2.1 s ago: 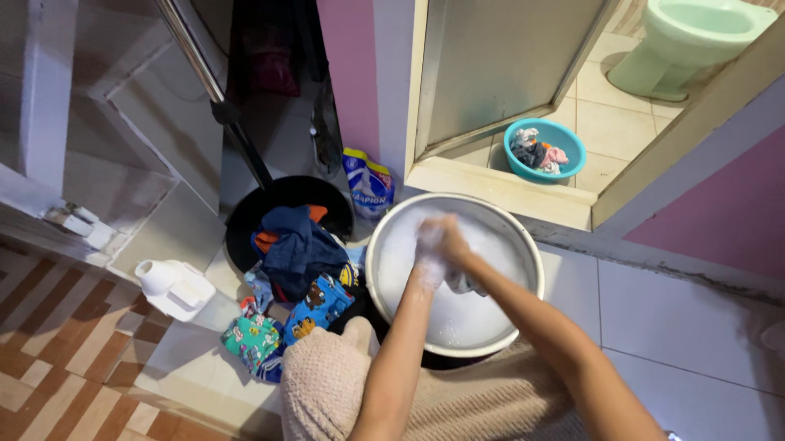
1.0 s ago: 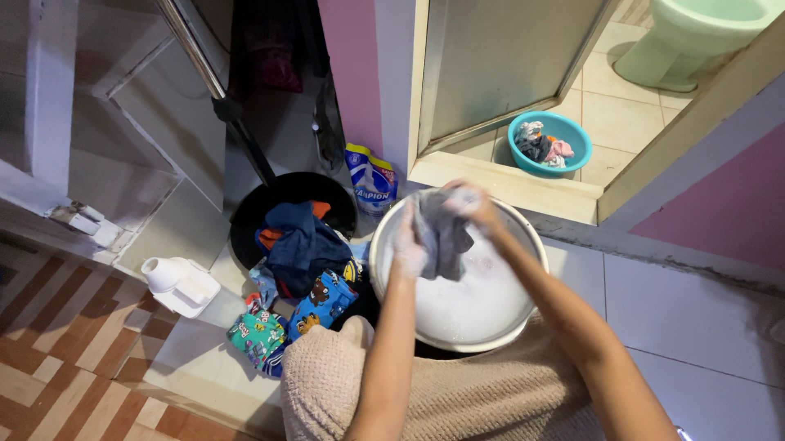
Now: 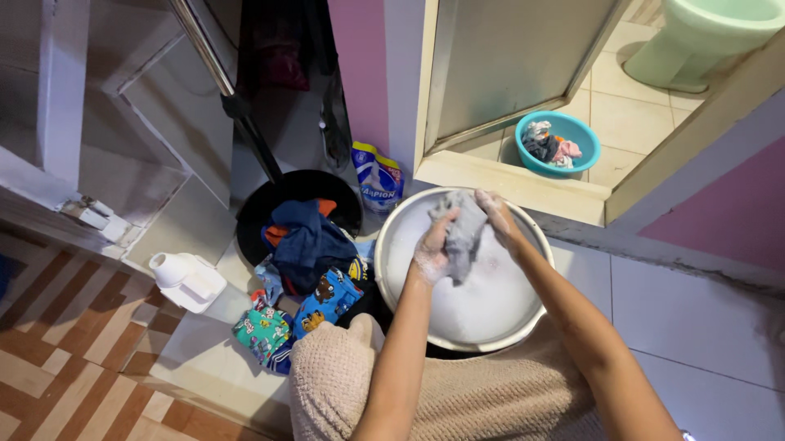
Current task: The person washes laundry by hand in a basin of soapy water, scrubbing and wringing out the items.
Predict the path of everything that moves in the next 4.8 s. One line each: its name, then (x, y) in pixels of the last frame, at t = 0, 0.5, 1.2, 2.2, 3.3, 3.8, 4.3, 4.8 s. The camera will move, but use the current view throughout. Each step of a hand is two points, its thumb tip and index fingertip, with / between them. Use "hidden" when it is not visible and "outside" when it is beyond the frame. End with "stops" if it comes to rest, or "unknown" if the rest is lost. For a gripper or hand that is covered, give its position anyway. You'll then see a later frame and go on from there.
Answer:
small grey garment: (461, 233) (425, 219) (448, 233) (472, 211) (443, 231) (454, 241) (440, 244) (440, 239)
left hand: (455, 211)/(465, 213) (391, 195)/(410, 193) (458, 198)/(471, 206) (460, 173)/(466, 168) (415, 185)/(424, 183) (451, 206)/(458, 202) (457, 199)/(461, 198) (390, 183)/(399, 180)
right hand: (476, 186)/(471, 197) (446, 207)/(442, 197) (443, 207)/(447, 201) (472, 179)/(471, 179) (458, 205)/(454, 204) (439, 211)/(439, 206) (447, 202)/(440, 186) (451, 203)/(447, 205)

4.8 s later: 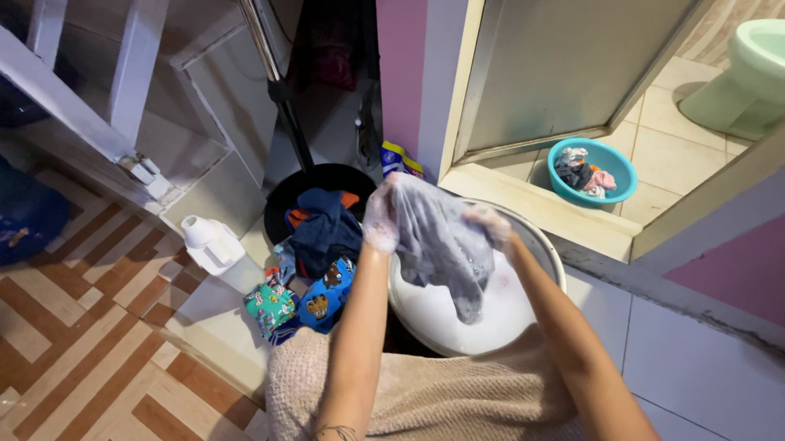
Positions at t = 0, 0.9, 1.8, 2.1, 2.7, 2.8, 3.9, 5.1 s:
small grey garment: (442, 243) (451, 220) (461, 206) (480, 239) (475, 200) (464, 190) (454, 235) (442, 210)
left hand: (399, 182)/(408, 181) (461, 172)/(472, 178) (456, 180)/(466, 173) (479, 190)/(490, 186) (463, 168)/(487, 171) (443, 151)/(468, 150) (441, 196)/(460, 194) (428, 163)/(443, 158)
right hand: (458, 210)/(455, 212) (464, 164)/(467, 169) (461, 186)/(469, 183) (486, 177)/(490, 177) (502, 188)/(500, 181) (486, 196)/(487, 190) (443, 193)/(448, 186) (449, 208)/(436, 205)

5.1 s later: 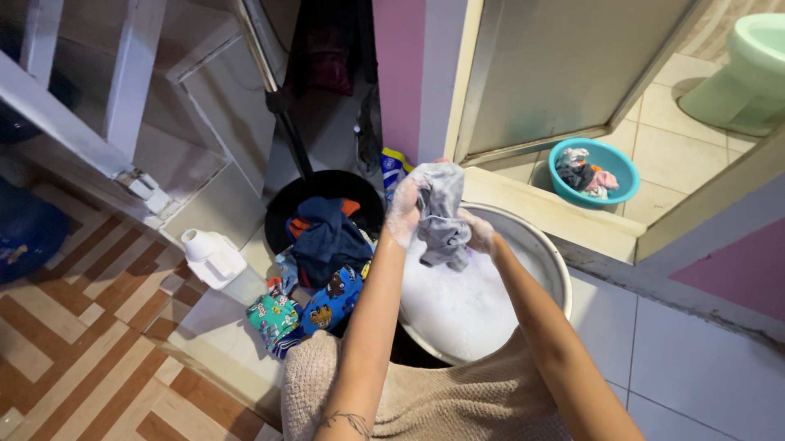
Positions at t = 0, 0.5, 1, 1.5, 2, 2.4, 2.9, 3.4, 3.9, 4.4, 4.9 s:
small grey garment: (442, 214) (466, 215) (468, 235) (459, 239) (449, 215) (464, 239) (470, 238) (459, 266) (466, 238) (480, 207) (483, 207)
left hand: (428, 168)/(442, 162) (456, 195)/(473, 190) (469, 206)/(478, 207) (467, 219)/(468, 219) (428, 185)/(438, 182) (461, 212)/(470, 210) (471, 223)/(475, 222) (460, 236)/(461, 235) (471, 198)/(473, 199) (503, 218)/(462, 193) (490, 233)/(483, 235)
right hand: (449, 212)/(436, 209) (457, 191)/(461, 197) (470, 189)/(475, 198) (463, 196)/(465, 200) (481, 196)/(474, 190) (468, 201)/(464, 193) (474, 217)/(470, 204) (444, 246)/(440, 221) (452, 233)/(451, 217) (505, 221)/(478, 196) (479, 189)/(476, 192)

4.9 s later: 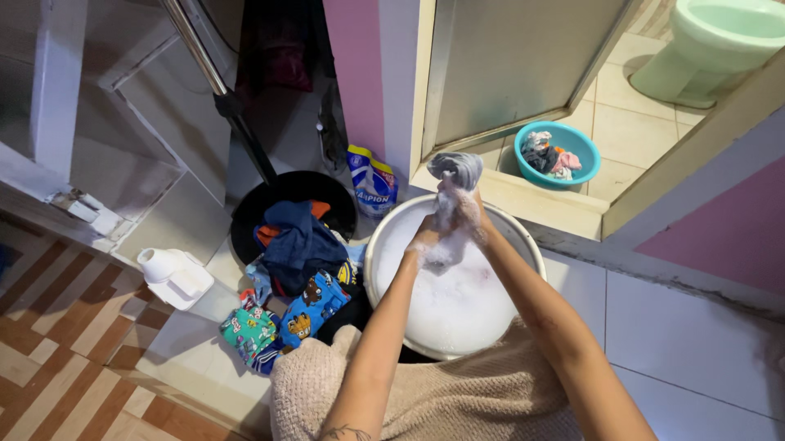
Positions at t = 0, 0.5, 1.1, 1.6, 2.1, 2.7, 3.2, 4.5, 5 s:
small grey garment: (454, 196) (449, 199) (436, 206) (437, 214) (449, 206) (446, 237) (445, 222) (441, 228) (466, 218)
left hand: (463, 221)/(456, 223) (457, 243)/(444, 214) (429, 174)/(434, 183) (440, 188)/(443, 188) (447, 193)/(445, 192) (434, 241)/(434, 235) (441, 197)/(431, 185) (422, 202)/(438, 200) (456, 258)/(461, 254)
right hand: (448, 179)/(446, 182) (436, 188)/(437, 182) (418, 233)/(416, 209) (414, 252)/(405, 228) (452, 192)/(445, 180) (452, 215)/(449, 204) (454, 219)/(464, 206) (467, 208)/(448, 218) (473, 174)/(468, 181)

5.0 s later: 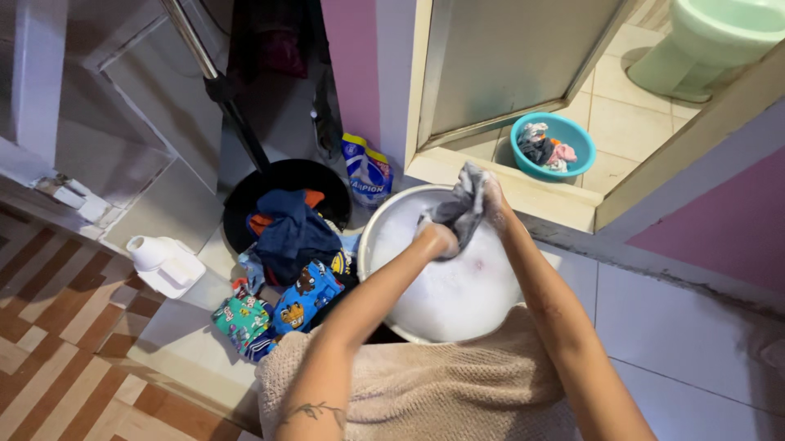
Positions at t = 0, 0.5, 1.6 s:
small grey garment: (461, 208) (443, 202) (422, 233)
left hand: (451, 248)/(456, 245) (419, 192)/(435, 183) (391, 203)/(403, 197)
right hand: (469, 164)/(464, 171) (488, 177)/(483, 167) (459, 249)/(452, 229)

